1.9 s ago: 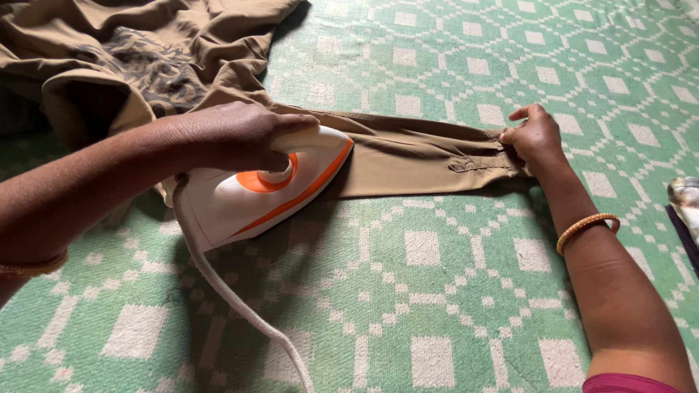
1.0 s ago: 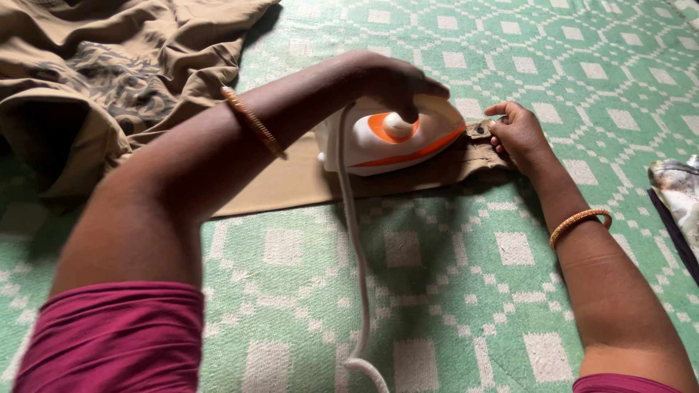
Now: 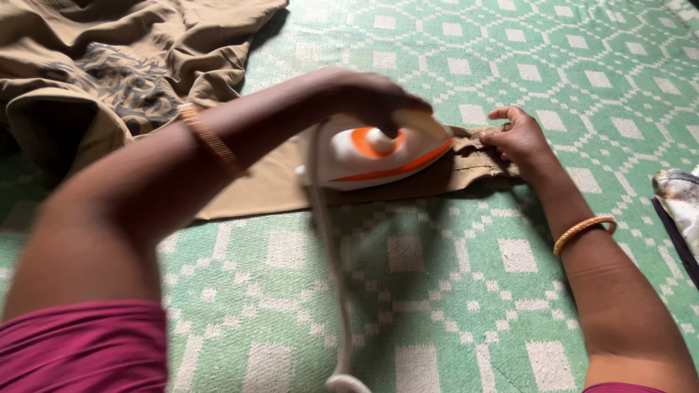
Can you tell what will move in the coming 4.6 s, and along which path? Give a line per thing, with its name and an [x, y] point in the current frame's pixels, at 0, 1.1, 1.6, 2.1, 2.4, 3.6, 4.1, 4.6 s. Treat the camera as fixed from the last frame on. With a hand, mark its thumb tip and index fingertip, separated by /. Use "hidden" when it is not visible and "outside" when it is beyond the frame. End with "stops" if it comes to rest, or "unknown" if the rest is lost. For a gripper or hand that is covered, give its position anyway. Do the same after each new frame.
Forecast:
white and orange iron: [377, 151] [367, 148] [370, 150] [332, 160] [283, 161] [314, 162] [294, 220] [264, 197]
left hand: [383, 136]/[430, 113] [373, 138]/[419, 120] [382, 130]/[426, 110] [348, 141]/[384, 115] [302, 139]/[322, 103] [228, 131]/[238, 107] stops
right hand: [481, 137]/[489, 118] [493, 129]/[492, 120] [493, 129]/[491, 120] [492, 127]/[490, 119] [490, 128]/[488, 120] [309, 101]/[298, 84] [279, 173]/[277, 141] [250, 146]/[255, 116]

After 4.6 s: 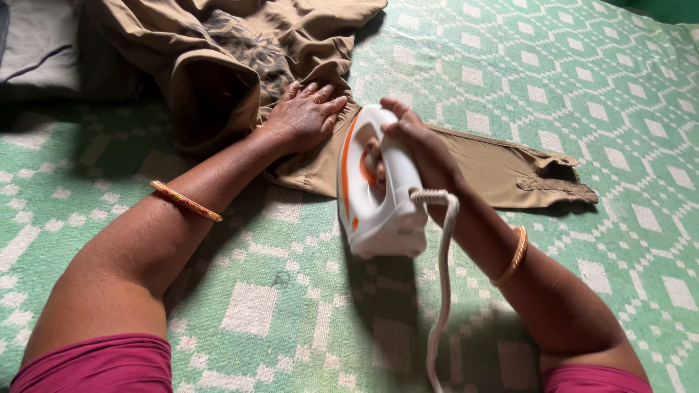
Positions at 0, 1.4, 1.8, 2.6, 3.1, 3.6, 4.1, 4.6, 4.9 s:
white and orange iron: [380, 182] [366, 169] [339, 195] [342, 187] [402, 172] [433, 169] [438, 166] [451, 173] [460, 170]
left hand: [334, 117]/[342, 96] [323, 106]/[340, 90] [309, 107]/[338, 86] [309, 105]/[336, 85] [317, 104]/[334, 96] [379, 156]/[380, 125] [377, 156]/[384, 130] [479, 164]/[469, 128] [465, 166]/[482, 133]
right hand: [389, 134]/[384, 108] [395, 95]/[399, 84] [361, 126]/[361, 105] [365, 116]/[367, 99] [428, 112]/[426, 95] [464, 111]/[461, 96] [485, 106]/[482, 98] [591, 146]/[603, 152] [568, 164]/[575, 152]

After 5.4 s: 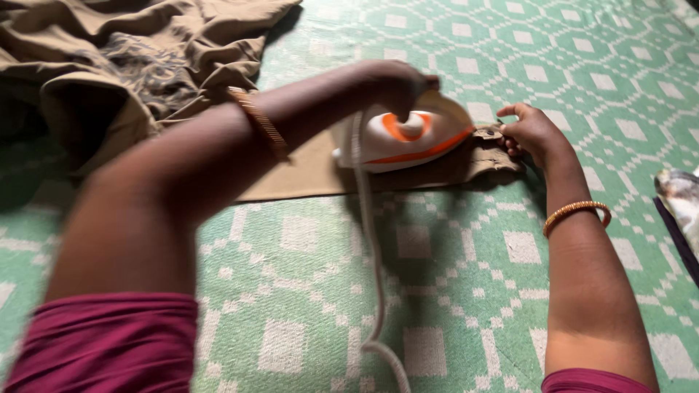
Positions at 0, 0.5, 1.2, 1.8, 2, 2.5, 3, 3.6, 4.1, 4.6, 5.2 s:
white and orange iron: [404, 134] [347, 149] [398, 140] [357, 166] [396, 169] [384, 189] [386, 178] [395, 174] [426, 168] [395, 174] [328, 168]
brown long-sleeved shirt: [202, 74] [210, 80] [216, 80] [211, 82] [212, 80] [214, 83] [211, 82] [209, 87] [206, 86] [211, 83] [214, 85]
left hand: [397, 119]/[431, 97] [342, 135]/[378, 112] [406, 115]/[442, 97] [359, 142]/[394, 130] [405, 141]/[437, 137] [399, 160]/[418, 140] [395, 145]/[426, 122] [415, 140]/[441, 128] [451, 142]/[471, 128] [412, 144]/[442, 130] [326, 148]/[359, 127]
right hand: [501, 132]/[497, 117] [502, 133]/[497, 121] [507, 133]/[503, 122] [517, 161]/[514, 144] [522, 158]/[517, 150] [522, 154]/[516, 155] [516, 152]/[513, 152] [516, 149]/[512, 151] [516, 150]/[511, 150] [518, 151]/[514, 150] [502, 126]/[511, 121]

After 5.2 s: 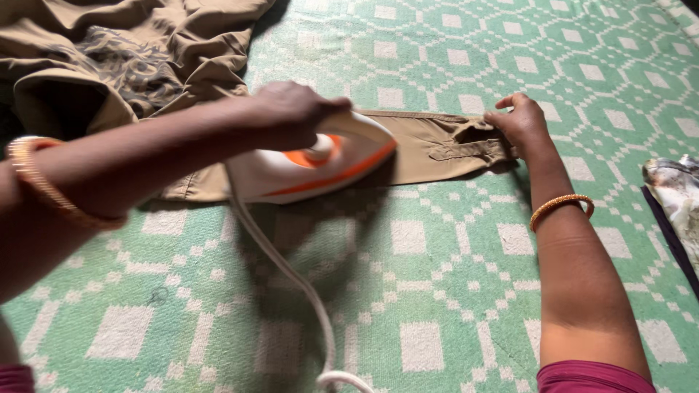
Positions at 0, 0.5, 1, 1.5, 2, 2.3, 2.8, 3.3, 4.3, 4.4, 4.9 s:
white and orange iron: [312, 158] [325, 143] [400, 125] [345, 137] [389, 126] [301, 131] [266, 186] [263, 146] [262, 120] [261, 119] [209, 187]
brown long-sleeved shirt: [190, 70] [190, 70] [189, 66] [186, 61] [183, 62] [180, 61] [162, 60] [161, 63] [164, 72] stops
left hand: [310, 138]/[345, 116] [326, 118]/[358, 99] [421, 95]/[444, 81] [346, 118]/[386, 96] [397, 100]/[434, 75] [295, 109]/[330, 80] [256, 86]/[258, 96] [208, 122]/[206, 98] [177, 110]/[195, 94] stops
right hand: [491, 115]/[500, 110] [490, 118]/[498, 119] [495, 124]/[498, 106] [495, 123]/[496, 107] [491, 122]/[493, 106] [491, 121]/[492, 107] [437, 89]/[434, 72] [252, 99]/[270, 65] [242, 69]/[271, 40] [243, 68]/[273, 42] [175, 139]/[201, 97]

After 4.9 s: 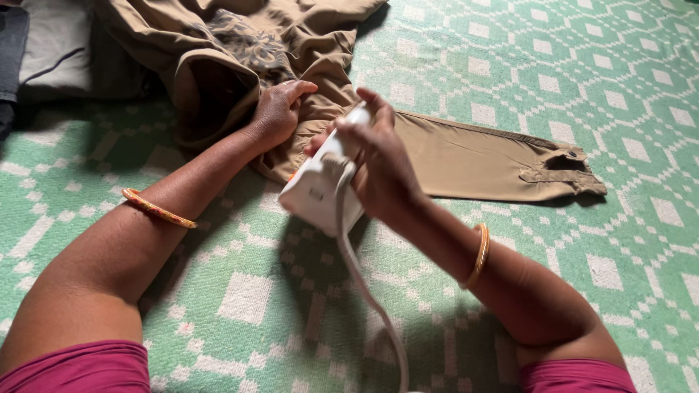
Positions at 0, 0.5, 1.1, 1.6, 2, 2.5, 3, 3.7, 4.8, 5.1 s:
white and orange iron: [331, 175] [420, 163] [488, 178] [620, 166] [619, 177] [627, 173] [622, 175] [626, 174] [652, 169] [652, 169]
brown long-sleeved shirt: [301, 63] [296, 64] [303, 68] [266, 68] [268, 63] [282, 63] [299, 67] [292, 69] [276, 75] [281, 76]
left hand: [295, 100]/[314, 87] [364, 127]/[377, 113] [326, 105]/[310, 82] [215, 77]/[218, 77] [227, 64]/[222, 64] [493, 141]/[484, 139] [532, 176]/[507, 187] [522, 184]/[522, 149] [451, 108]/[446, 101] [444, 107]/[441, 88]
right hand: [341, 128]/[357, 93] [437, 132]/[449, 98] [512, 146]/[509, 116] [649, 132]/[639, 107] [648, 150]/[631, 130] [651, 154]/[680, 133] [630, 169]/[661, 124] [638, 153]/[649, 115] [486, 185]/[487, 147] [509, 173]/[486, 143]

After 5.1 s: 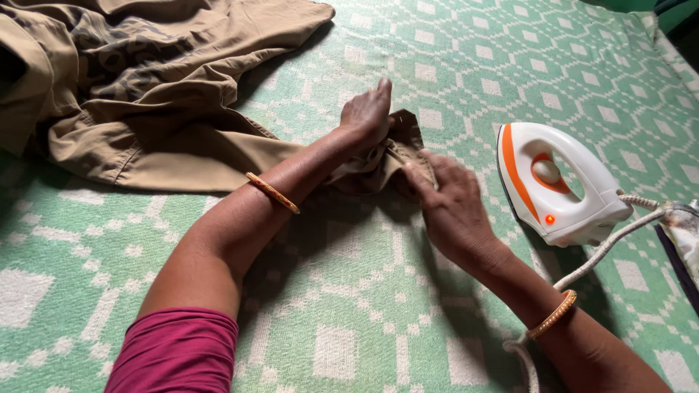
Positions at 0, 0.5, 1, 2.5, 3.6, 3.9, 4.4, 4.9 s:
white and orange iron: [557, 183] [557, 183] [557, 183] [453, 177] [482, 245] [456, 190] [471, 231] [452, 193]
left hand: [385, 117]/[381, 98] [414, 163]/[399, 159] [412, 194]/[427, 155] [397, 192]/[414, 177] [386, 200]/[387, 195] [389, 198]/[386, 196] [390, 199]/[388, 194] [388, 177]/[398, 156]
right hand: [435, 187]/[408, 159] [426, 193]/[426, 184] [419, 220]/[414, 205] [484, 153]/[449, 122] [479, 231]/[458, 183] [461, 167]/[440, 132] [471, 212]/[452, 164] [463, 173]/[446, 136]

